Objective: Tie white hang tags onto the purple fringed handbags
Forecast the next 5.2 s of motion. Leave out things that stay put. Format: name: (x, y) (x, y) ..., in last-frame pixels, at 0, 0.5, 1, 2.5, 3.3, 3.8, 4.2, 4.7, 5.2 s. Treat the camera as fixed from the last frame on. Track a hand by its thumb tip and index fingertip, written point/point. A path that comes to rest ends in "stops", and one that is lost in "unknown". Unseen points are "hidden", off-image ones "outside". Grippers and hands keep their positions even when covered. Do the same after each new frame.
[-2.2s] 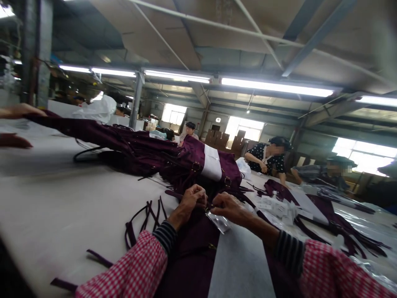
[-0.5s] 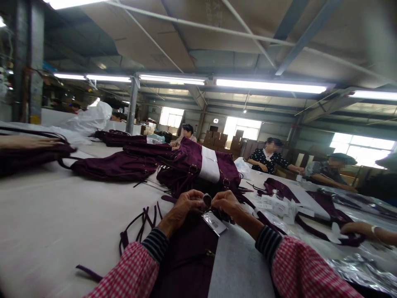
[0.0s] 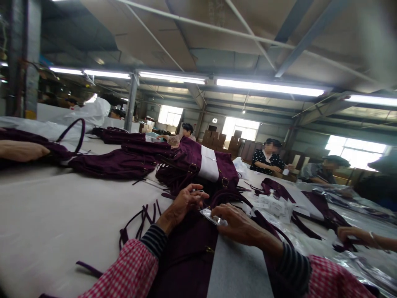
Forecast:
small glossy white hang tag: (213, 217) (210, 204) (205, 203) (205, 198) (204, 194) (208, 192) (210, 194) (215, 191) (223, 188)
left hand: (201, 200)/(201, 189) (207, 200)/(204, 184) (207, 199)/(202, 177) (208, 200)/(209, 181) (204, 198)/(201, 176) (208, 204)/(206, 189) (203, 208)/(204, 211) (207, 201)/(204, 206) (213, 210)/(211, 208)
right hand: (219, 227)/(213, 218) (211, 198)/(207, 197) (205, 195)/(201, 189) (210, 195)/(209, 198) (217, 201)/(218, 204) (212, 200)/(212, 196) (212, 197)/(211, 199) (215, 192)/(216, 194) (225, 189)/(225, 188)

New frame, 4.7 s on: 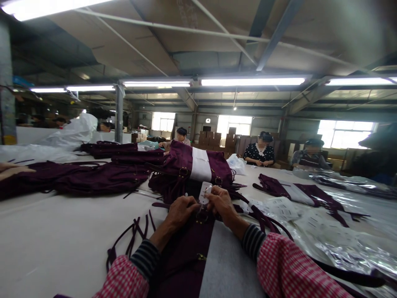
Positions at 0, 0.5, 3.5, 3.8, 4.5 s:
small glossy white hang tag: (205, 193) (214, 188) hidden hidden hidden
bunch of white hang tags: (277, 209) (277, 209) (312, 220) (319, 220) (331, 225)
left hand: (199, 204)/(197, 209) (205, 213)/(203, 211) unknown
right hand: (206, 194)/(207, 196) (216, 189)/(217, 188) (328, 191)/(323, 193) (324, 190)/(323, 196) (340, 200)/(341, 208)

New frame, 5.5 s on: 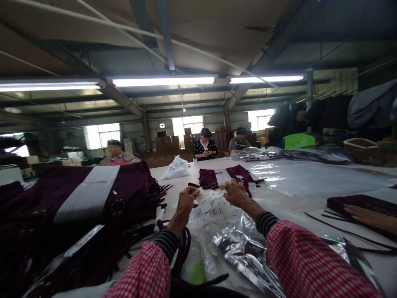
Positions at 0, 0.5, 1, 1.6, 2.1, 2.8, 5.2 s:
white barcode hang tag: (195, 204) (193, 198) (182, 189) (145, 181) hidden outside outside
bunch of white hang tags: (210, 209) (210, 208) (200, 213) (182, 222) stops
left hand: (201, 191)/(198, 193) (189, 186)/(190, 187) (180, 179)/(180, 181) (145, 167)/(137, 170) outside (29, 295)/outside outside
right hand: (225, 193)/(222, 190) (221, 195)/(223, 200) unknown

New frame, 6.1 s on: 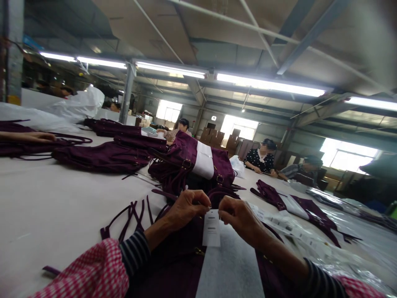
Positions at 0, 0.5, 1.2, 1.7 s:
left hand: (210, 210)/(210, 207) (210, 213)/(211, 202) (205, 217)/(208, 206) (209, 212)/(205, 201)
right hand: (221, 214)/(222, 218) (210, 206)/(211, 212) (206, 213)/(208, 218) (208, 208)/(211, 213)

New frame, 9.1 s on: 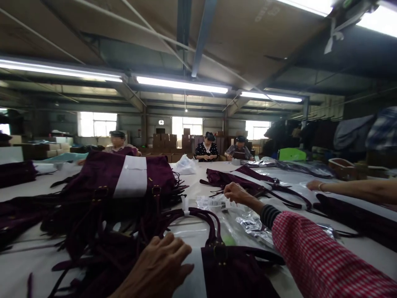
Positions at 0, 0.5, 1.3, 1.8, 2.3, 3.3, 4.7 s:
bunch of white hang tags: (213, 203) (212, 205) (207, 207) (219, 205) (222, 206) (227, 209) (224, 211)
left hand: (186, 270)/(189, 262) (203, 282)/(207, 253) (207, 278)/(209, 253) (204, 280)/(209, 253) (210, 255)/(211, 253) (235, 195)/(237, 194) (238, 195)/(237, 198)
right hand: (227, 197)/(225, 198) (228, 194)/(225, 196) (205, 205)/(202, 207) (233, 209)/(234, 214) (246, 192)/(242, 193) (241, 197)/(239, 197) (239, 199)/(238, 201)

